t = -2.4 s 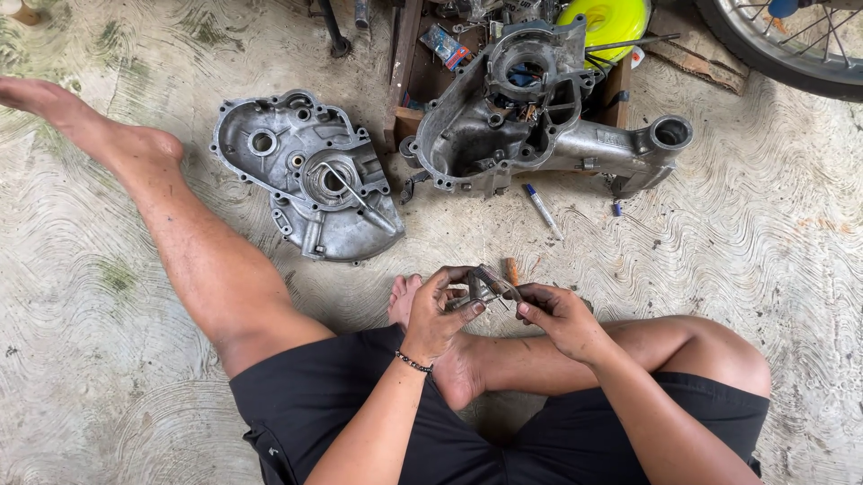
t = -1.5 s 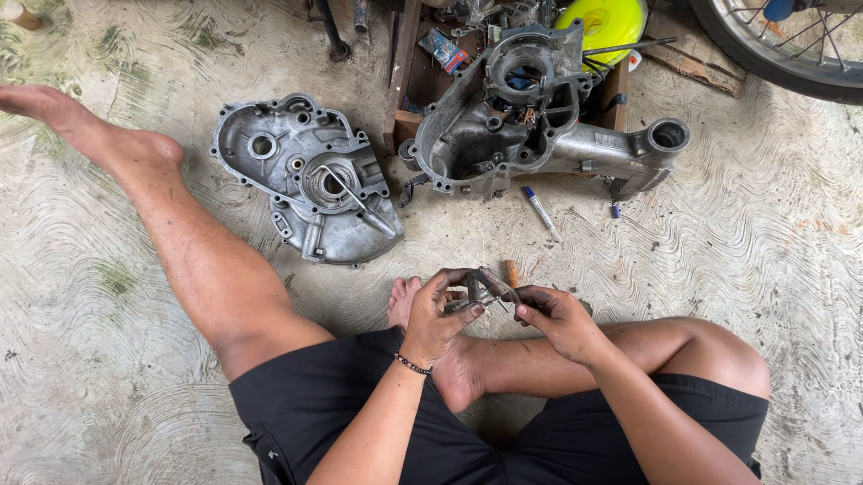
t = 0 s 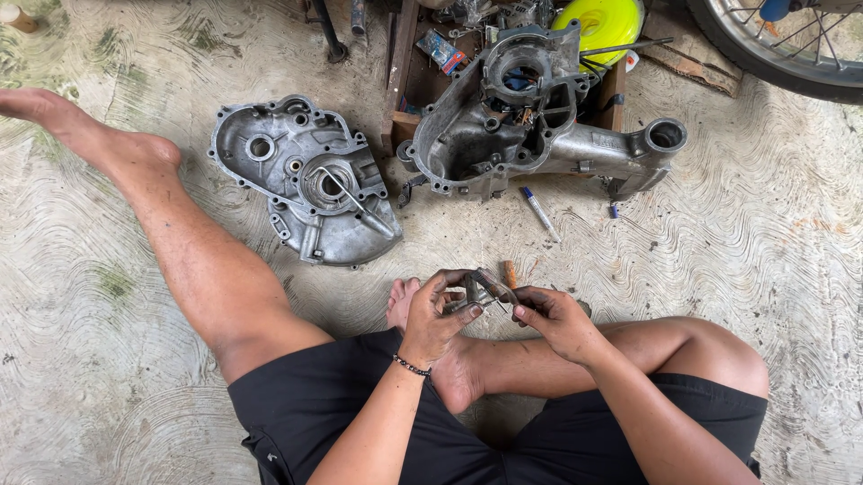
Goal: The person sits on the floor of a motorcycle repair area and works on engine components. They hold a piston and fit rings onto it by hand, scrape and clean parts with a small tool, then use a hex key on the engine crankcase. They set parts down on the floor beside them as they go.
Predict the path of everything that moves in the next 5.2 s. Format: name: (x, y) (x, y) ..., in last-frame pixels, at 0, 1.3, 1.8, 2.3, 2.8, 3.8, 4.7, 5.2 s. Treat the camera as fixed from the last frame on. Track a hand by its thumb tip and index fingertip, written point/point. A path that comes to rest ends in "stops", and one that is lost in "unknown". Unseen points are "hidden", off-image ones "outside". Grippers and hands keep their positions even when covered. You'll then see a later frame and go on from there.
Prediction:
red-handled toothbrush: (507, 292) (506, 294) (503, 297) (505, 309) (505, 304) (538, 269) (518, 288) (529, 286)
left hand: (489, 309)/(477, 279) (487, 307)/(474, 276) (484, 309)/(473, 277) (484, 305)/(475, 278) (485, 309)/(476, 279) (498, 319)/(482, 273) (484, 303)/(487, 289) (487, 304)/(492, 290)
right hand: (516, 307)/(510, 305) (515, 308)/(508, 304) (516, 311)/(507, 306) (516, 318)/(507, 313) (514, 312)/(508, 310) (534, 296)/(535, 293) (528, 294)/(523, 283) (535, 292)/(530, 280)

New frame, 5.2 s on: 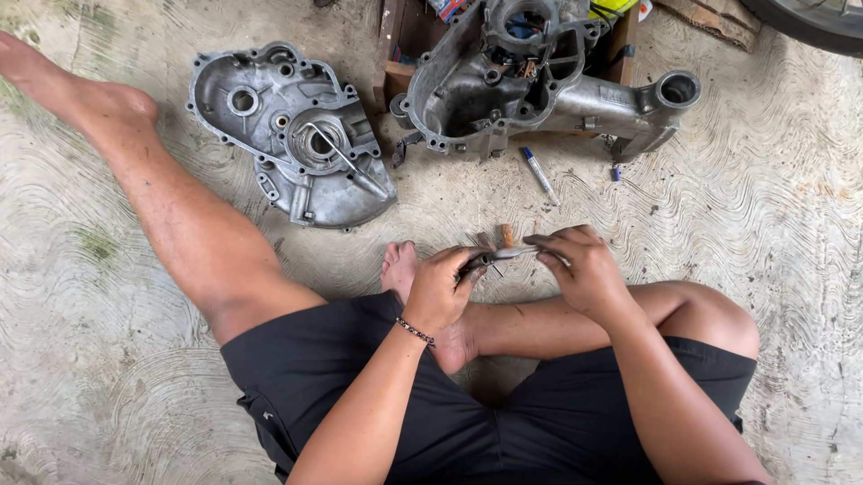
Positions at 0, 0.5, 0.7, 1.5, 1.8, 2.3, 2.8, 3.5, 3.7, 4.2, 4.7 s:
red-handled toothbrush: (529, 249) (520, 251) (523, 247) (518, 261) (566, 224) (542, 241) (517, 254) (532, 245) (519, 257) (505, 265) (503, 276)
left hand: (485, 267)/(491, 252) (482, 270)/(486, 258) (485, 269)/(486, 257) (487, 270)/(494, 251) (482, 267)/(482, 245) (493, 274)/(491, 257) (498, 280)/(491, 265) (498, 281)/(494, 266) (487, 266)/(485, 246) (472, 259)/(470, 234) (472, 255)/(467, 235)
right hand: (534, 255)/(530, 243) (529, 257)/(527, 248) (534, 255)/(530, 246) (530, 266)/(529, 256) (571, 240)/(571, 232) (548, 250)/(547, 243) (527, 261)/(528, 251) (543, 252)/(541, 244) (527, 262)/(525, 258) (517, 269)/(518, 266) (513, 275)/(513, 272)

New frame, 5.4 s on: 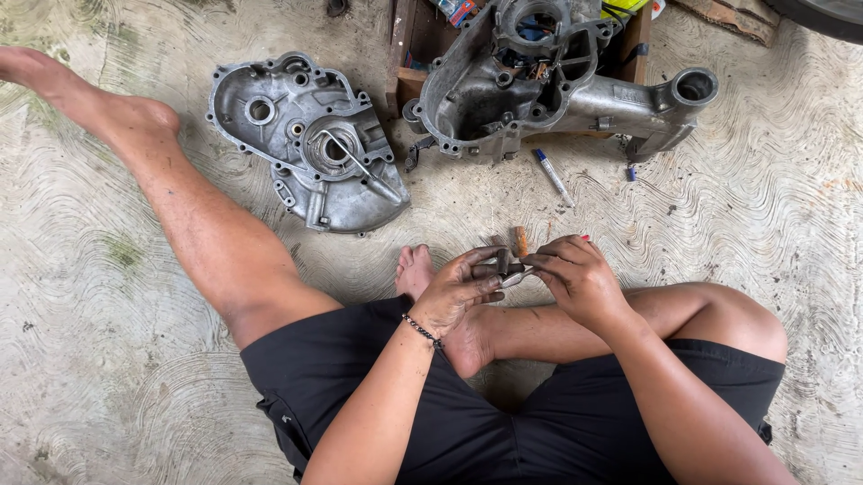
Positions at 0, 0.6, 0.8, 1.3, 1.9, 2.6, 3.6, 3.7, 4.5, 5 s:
small metal engine part with spring: (496, 265) (494, 259) (496, 266) (495, 261) (484, 250) (492, 259) stops
red-handled toothbrush: (526, 272) (542, 251) (524, 259) (526, 264) (549, 263) (521, 265) (553, 256) (550, 240) (574, 233) (544, 260)
left hand: (503, 279)/(505, 250) (502, 280)/(501, 243) (505, 284)/(499, 242) (515, 282)/(505, 245) (501, 273)/(485, 229) (508, 278)/(495, 235) (508, 288)/(488, 223) (506, 286)/(486, 223) (503, 283)/(486, 226) (505, 285)/(491, 228)
right hand: (534, 267)/(528, 264) (539, 264)/(536, 248) (529, 268)/(529, 261) (524, 277)/(528, 270) (524, 274)/(529, 267) (523, 281)/(529, 272) (553, 257)/(555, 251) (549, 259)/(552, 253) (553, 257)/(560, 254) (556, 263)/(561, 261)

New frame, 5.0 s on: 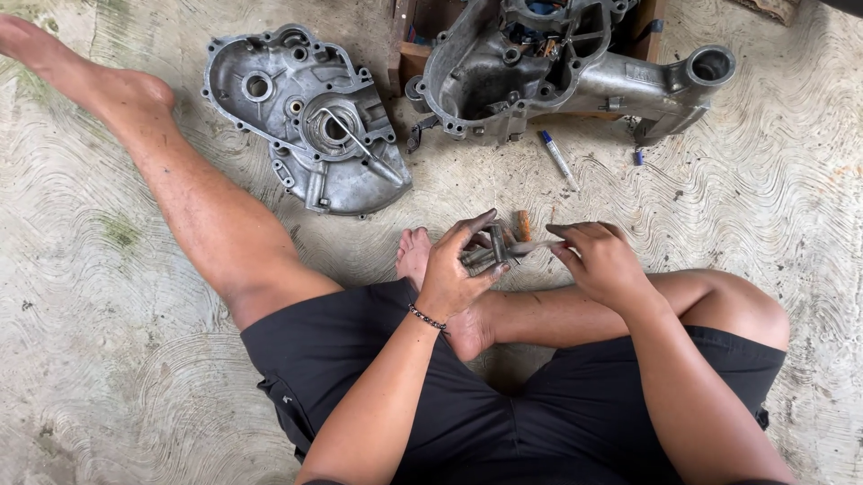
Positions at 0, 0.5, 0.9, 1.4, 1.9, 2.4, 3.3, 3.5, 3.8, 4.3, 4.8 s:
small metal engine part with spring: (495, 245) (499, 253) (497, 252) (455, 238) hidden hidden (444, 231) stops
red-handled toothbrush: (547, 244) (545, 245) (548, 249) (538, 264) (529, 271) stops
silver L-shaped hex key: (352, 136) (352, 136) (352, 136) (352, 136) (364, 137) (569, 240) (546, 154) (546, 151) (539, 163) (535, 170) (534, 138)
left hand: (508, 268)/(495, 210) (512, 274)/(499, 215) (511, 271)/(496, 214) (469, 243)/(467, 231) (370, 162)/(373, 173) (526, 295)/(518, 292) (459, 236)/(451, 212) stops
right hand: (559, 248)/(564, 245) (556, 244)/(559, 242) (555, 247)/(557, 239) (560, 271)/(561, 267) (542, 276)/(544, 250) (543, 245)/(536, 232) (534, 161)/(533, 145) (532, 162)/(526, 147) (526, 159)/(522, 151) (521, 159)/(520, 159) (536, 155)/(545, 149)

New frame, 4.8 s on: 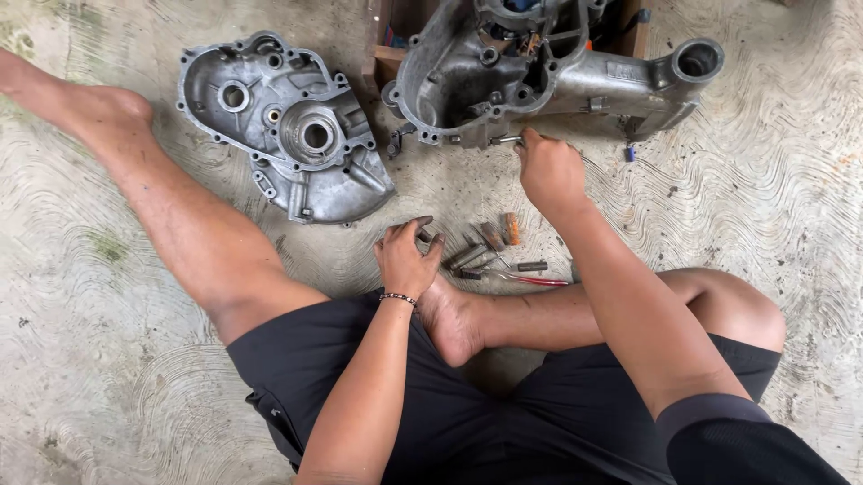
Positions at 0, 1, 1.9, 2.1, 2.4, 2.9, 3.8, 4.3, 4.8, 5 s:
small metal engine part with spring: (423, 237) (441, 236) (444, 229) (441, 227) (433, 224) (427, 222) (415, 217) (414, 208) stops
silver L-shaped hex key: (514, 140) (535, 208) (520, 163) (506, 135) (514, 196) (530, 321) (525, 214) (514, 178) (520, 173) (516, 163)
left hand: (440, 239)/(431, 221) (451, 241)/(440, 236) (452, 223)/(438, 234) (451, 223)/(437, 234) (444, 227)/(435, 211) (518, 269)/(514, 253) (427, 215)/(415, 215) (430, 214)/(416, 195) stops
right hand: (520, 154)/(530, 147) (530, 184)/(532, 190) (506, 151)/(509, 160) (511, 149)/(515, 145) (558, 167)/(559, 170) (520, 259)/(514, 270) (542, 178)/(531, 186) (527, 146)/(515, 157) (520, 147)/(514, 152) (520, 150)/(517, 148)

